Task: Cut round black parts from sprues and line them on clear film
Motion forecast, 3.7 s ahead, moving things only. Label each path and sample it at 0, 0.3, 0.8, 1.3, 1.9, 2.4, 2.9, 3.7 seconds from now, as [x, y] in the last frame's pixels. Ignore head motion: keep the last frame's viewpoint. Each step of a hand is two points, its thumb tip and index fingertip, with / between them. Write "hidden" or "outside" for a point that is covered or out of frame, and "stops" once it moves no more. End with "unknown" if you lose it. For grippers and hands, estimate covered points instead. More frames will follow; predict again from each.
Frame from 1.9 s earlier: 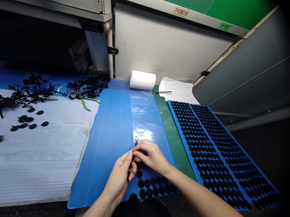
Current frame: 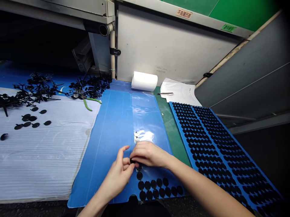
round black disc: [133, 161] [136, 128] stops
round black disc: hidden [113, 156] [121, 160] [122, 159] [123, 154] [135, 124] [134, 126] hidden
left hand: [135, 160]/[130, 147] [114, 148]/[115, 144] [124, 161]/[123, 148] [122, 152]/[124, 142] [120, 146]/[121, 137] [114, 149]/[118, 142] [111, 149]/[116, 143] [38, 118]/[35, 111]
right hand: [133, 154]/[131, 155] [138, 126]/[137, 127] [137, 127]/[136, 127] [136, 127]/[135, 125] [124, 150]/[122, 150] [136, 122]/[135, 123] [135, 123]/[134, 124] [59, 123]/[57, 124]

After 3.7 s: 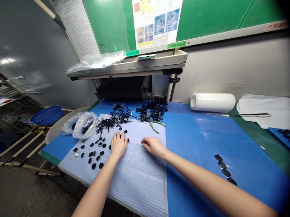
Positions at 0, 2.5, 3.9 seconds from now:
round black disc: hidden [216, 153] [225, 152]
right hand: [145, 145]/[142, 145] [217, 151]/[217, 151] [224, 143]/[223, 144]

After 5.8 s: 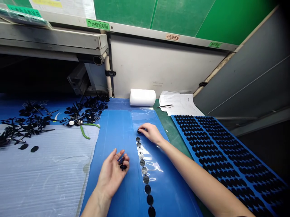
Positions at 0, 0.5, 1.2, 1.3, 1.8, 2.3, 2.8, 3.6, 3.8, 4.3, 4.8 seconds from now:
round black disc: hidden [119, 154] [131, 151] [133, 150] [136, 151] [135, 151] [135, 129] [133, 127] stops
round black disc: hidden hidden hidden hidden hidden hidden hidden [131, 155] [131, 152] [132, 149] [134, 125]
handful of black discs: [122, 164] hidden hidden hidden [135, 163] [134, 163] [132, 164] [126, 158] hidden hidden hidden
left hand: [122, 151]/[126, 151] [127, 156]/[128, 153] [131, 150]/[134, 154] [132, 150]/[136, 154] [133, 150]/[141, 158] [133, 149]/[138, 161] [134, 153]/[136, 158] [132, 152]/[132, 151] [131, 151]/[132, 152] [132, 149]/[134, 151] [139, 159]/[138, 160]
right hand: [139, 131]/[138, 132] [137, 132]/[136, 133] [137, 132]/[136, 131] [138, 131]/[136, 130] [136, 150]/[133, 150] [136, 151]/[135, 151] [136, 128]/[136, 129] [136, 129]/[134, 127] [133, 149]/[130, 149] [132, 144]/[130, 146] [135, 124]/[135, 125]

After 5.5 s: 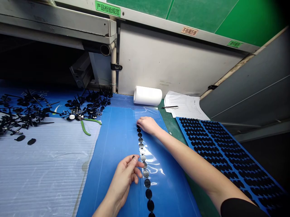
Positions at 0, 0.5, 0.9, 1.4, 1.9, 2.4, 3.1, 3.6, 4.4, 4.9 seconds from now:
round black disc: [134, 157] [133, 155] [137, 132] [138, 122] [138, 122] hidden hidden hidden hidden hidden
round black disc: hidden hidden [133, 164] [134, 162] [135, 161] [136, 160] [133, 159] [127, 161] [138, 116] hidden
left hand: [137, 156]/[140, 157] [130, 151]/[141, 156] [133, 154]/[138, 157] [142, 162]/[144, 164] [142, 164]/[145, 162] [138, 158]/[138, 156] [132, 152]/[131, 150] [126, 150]/[129, 154] [120, 159]/[120, 160] unknown
right hand: [138, 124]/[138, 125] [138, 133]/[134, 133] [138, 131]/[136, 130] [138, 120]/[138, 120] [137, 120]/[138, 120] [137, 123]/[136, 122] [134, 161]/[128, 155] [130, 166]/[125, 159] [138, 114]/[139, 114] unknown

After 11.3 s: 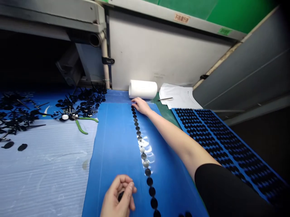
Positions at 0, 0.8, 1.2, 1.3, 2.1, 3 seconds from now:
left hand: [133, 181]/[133, 185] outside outside [143, 208]/[155, 197] [138, 195]/[150, 184] [136, 157]/[144, 151]
right hand: [133, 105]/[131, 103] outside outside/[156, 213] outside/[156, 212] [161, 176]/[149, 170] [156, 148]/[144, 141]

